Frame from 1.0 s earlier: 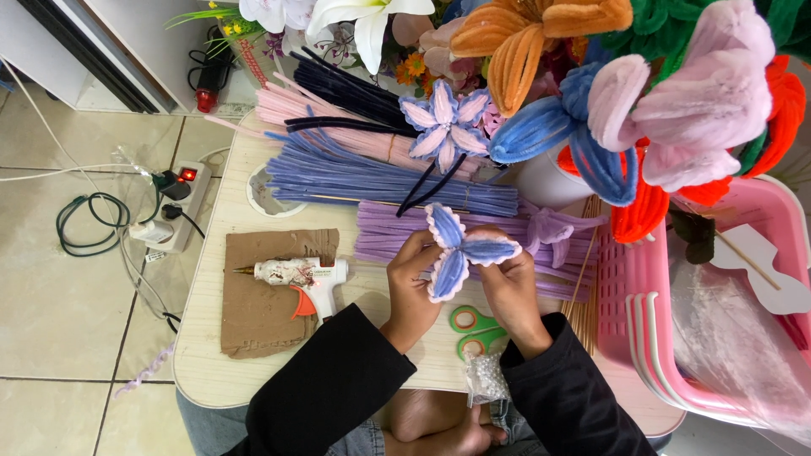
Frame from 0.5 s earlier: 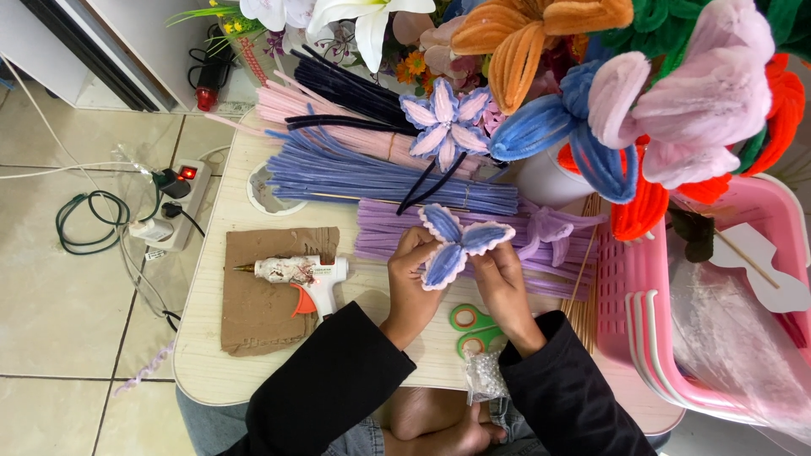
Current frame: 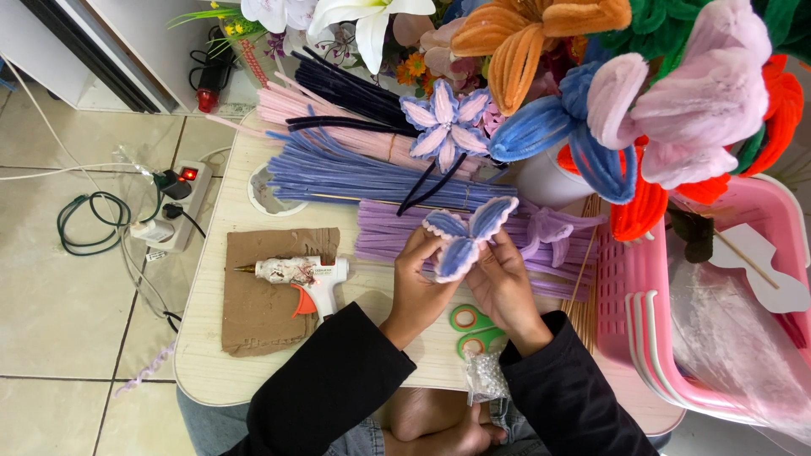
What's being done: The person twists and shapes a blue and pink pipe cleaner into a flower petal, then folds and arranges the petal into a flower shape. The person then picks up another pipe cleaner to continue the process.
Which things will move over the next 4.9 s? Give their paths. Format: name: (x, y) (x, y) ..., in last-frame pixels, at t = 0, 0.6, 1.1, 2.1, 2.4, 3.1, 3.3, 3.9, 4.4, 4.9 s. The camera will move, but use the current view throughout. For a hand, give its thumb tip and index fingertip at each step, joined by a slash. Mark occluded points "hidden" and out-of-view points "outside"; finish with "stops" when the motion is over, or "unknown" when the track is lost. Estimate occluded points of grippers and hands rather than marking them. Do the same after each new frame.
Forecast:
blue and pink three-petal flower: (468, 237) (506, 240) (479, 225) (464, 235) (450, 261) (460, 265) stops
single blue pipe cleaner: hidden hidden hidden hidden hidden hidden hidden (359, 155) (300, 135) (392, 225)
folded black pipe cleaner: (427, 189) (427, 189) (427, 189) (427, 189) (427, 189) (427, 189) (410, 171) (417, 182) stops
left hand: (476, 254)/(470, 240) (403, 235)/(433, 252) (397, 240)/(405, 217) (452, 247)/(420, 221) (401, 232)/(390, 213) (459, 251)/(445, 216) (460, 251)/(445, 215) (462, 255)/(445, 213) (464, 254)/(445, 215) (357, 218)/(369, 190)
right hand: (481, 243)/(475, 215) (516, 237)/(494, 231) (488, 239)/(484, 228) (456, 252)/(451, 245) (459, 277)/(453, 267) (455, 199)/(448, 185) (433, 194)/(425, 181) (427, 189)/(425, 179) (406, 164)/(396, 157) (450, 241)/(442, 242)

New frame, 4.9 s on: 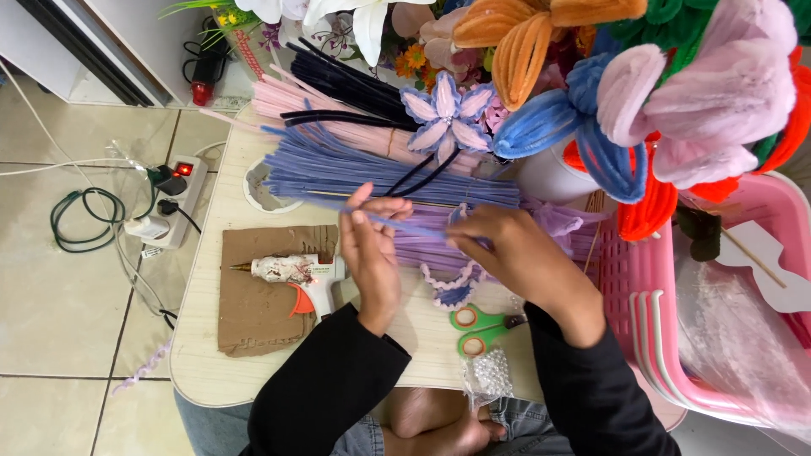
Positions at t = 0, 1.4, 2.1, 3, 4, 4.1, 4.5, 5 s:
single blue pipe cleaner: (393, 223) (460, 231) (467, 210) (502, 210) (487, 205) (482, 204) (446, 210) (461, 224)
left hand: (356, 216)/(369, 187) (446, 237)/(468, 260) (452, 240)/(436, 230) (452, 242)/(443, 244) (429, 223)/(420, 218) (426, 221)/(405, 204) (424, 217)/(422, 201) (432, 230)/(435, 217)
right hand: (453, 239)/(444, 241) (482, 206)/(477, 193) (545, 170)/(537, 171) (576, 185)/(569, 185) (569, 189)/(563, 188) (567, 189)/(561, 188) (526, 201)/(523, 197) (472, 237)/(470, 211)

